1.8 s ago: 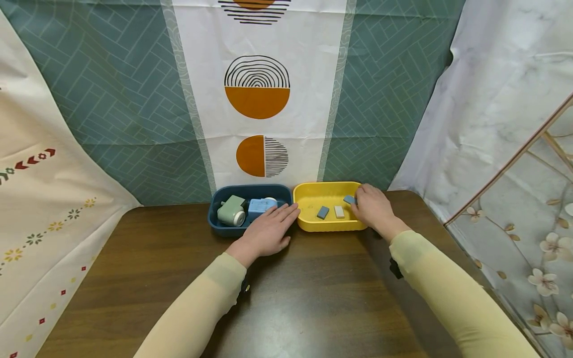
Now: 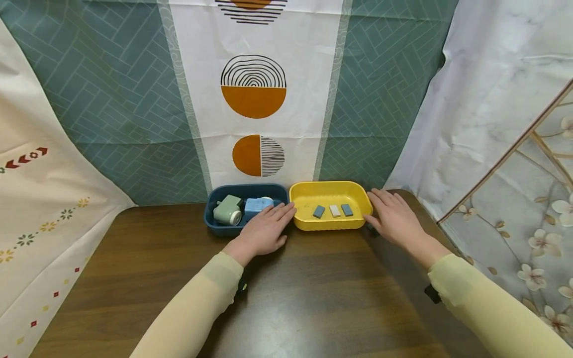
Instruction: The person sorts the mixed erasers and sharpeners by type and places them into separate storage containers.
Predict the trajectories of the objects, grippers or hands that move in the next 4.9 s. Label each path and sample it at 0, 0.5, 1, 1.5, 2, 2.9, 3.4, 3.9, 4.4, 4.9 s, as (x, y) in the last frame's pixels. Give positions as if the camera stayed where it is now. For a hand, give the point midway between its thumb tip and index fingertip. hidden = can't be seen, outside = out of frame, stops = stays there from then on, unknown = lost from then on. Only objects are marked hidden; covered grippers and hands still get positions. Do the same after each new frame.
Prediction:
right hand: (364, 206) (373, 211) (381, 216) (390, 224) (404, 231) (420, 244) (426, 253) (426, 257) stops

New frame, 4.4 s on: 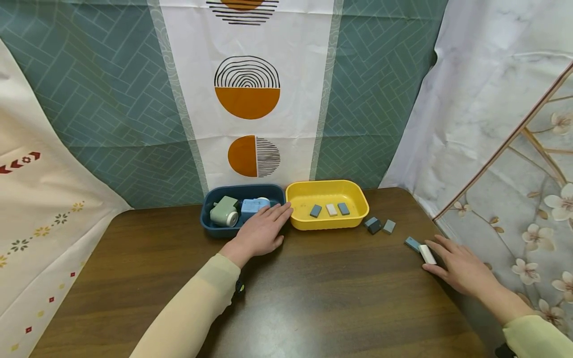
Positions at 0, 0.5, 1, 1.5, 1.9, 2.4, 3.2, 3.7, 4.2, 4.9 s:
thick white eraser: (427, 255) (427, 255) (422, 249) (408, 235) (395, 226) (378, 214) (356, 204) (343, 199) (333, 196) (330, 194)
right hand: (423, 255) (422, 256) (417, 251) (403, 237) (391, 227) (375, 215) (353, 205) (340, 200) (330, 197) (328, 194)

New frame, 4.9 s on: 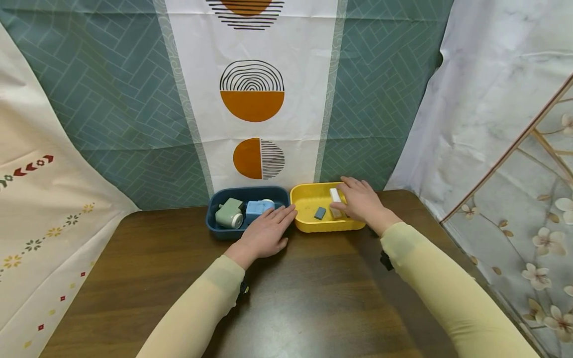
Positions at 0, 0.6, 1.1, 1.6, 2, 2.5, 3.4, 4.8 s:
thick white eraser: (335, 196) (330, 211) stops
right hand: (332, 196) (334, 195) (340, 198) (351, 202) (362, 207) (378, 215) (405, 232) (419, 249)

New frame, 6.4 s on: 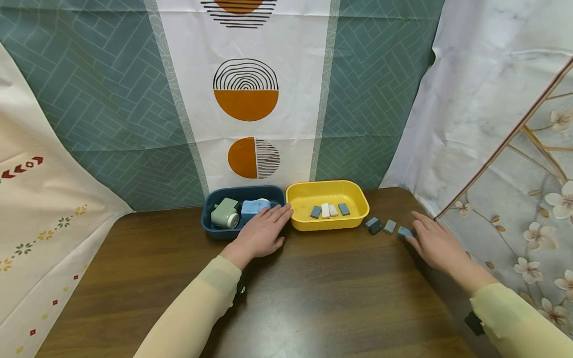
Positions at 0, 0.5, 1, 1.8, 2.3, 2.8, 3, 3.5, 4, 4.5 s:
teal-blue eraser: (406, 232) (393, 222) (381, 213) (356, 204) (344, 199) (340, 197) (339, 196) (338, 211) stops
right hand: (408, 236) (395, 226) (382, 216) (359, 207) (348, 203) (342, 199) (342, 199) (341, 197) (346, 194) (354, 198)

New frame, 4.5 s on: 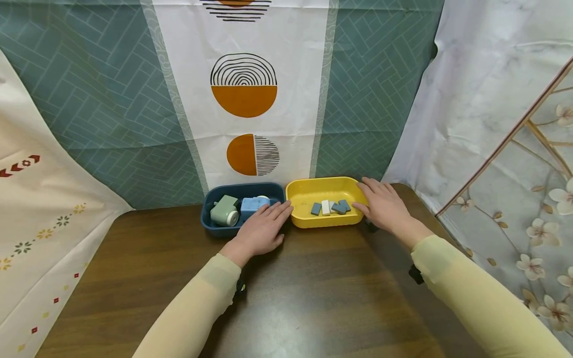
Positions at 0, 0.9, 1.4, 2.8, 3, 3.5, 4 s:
right hand: (354, 194) (370, 199) (378, 206) (374, 221) stops

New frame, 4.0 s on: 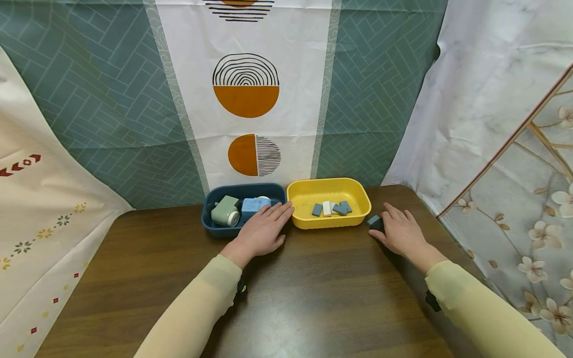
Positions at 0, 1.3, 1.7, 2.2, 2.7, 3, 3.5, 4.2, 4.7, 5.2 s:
black eraser: (378, 224) (380, 220) (382, 216) (380, 210) (377, 204) (372, 202) (360, 198) (342, 200) (330, 200) (324, 199)
right hand: (375, 224) (378, 221) (380, 218) (378, 211) (374, 204) (370, 202) (358, 200) (341, 202) (329, 203) (323, 201)

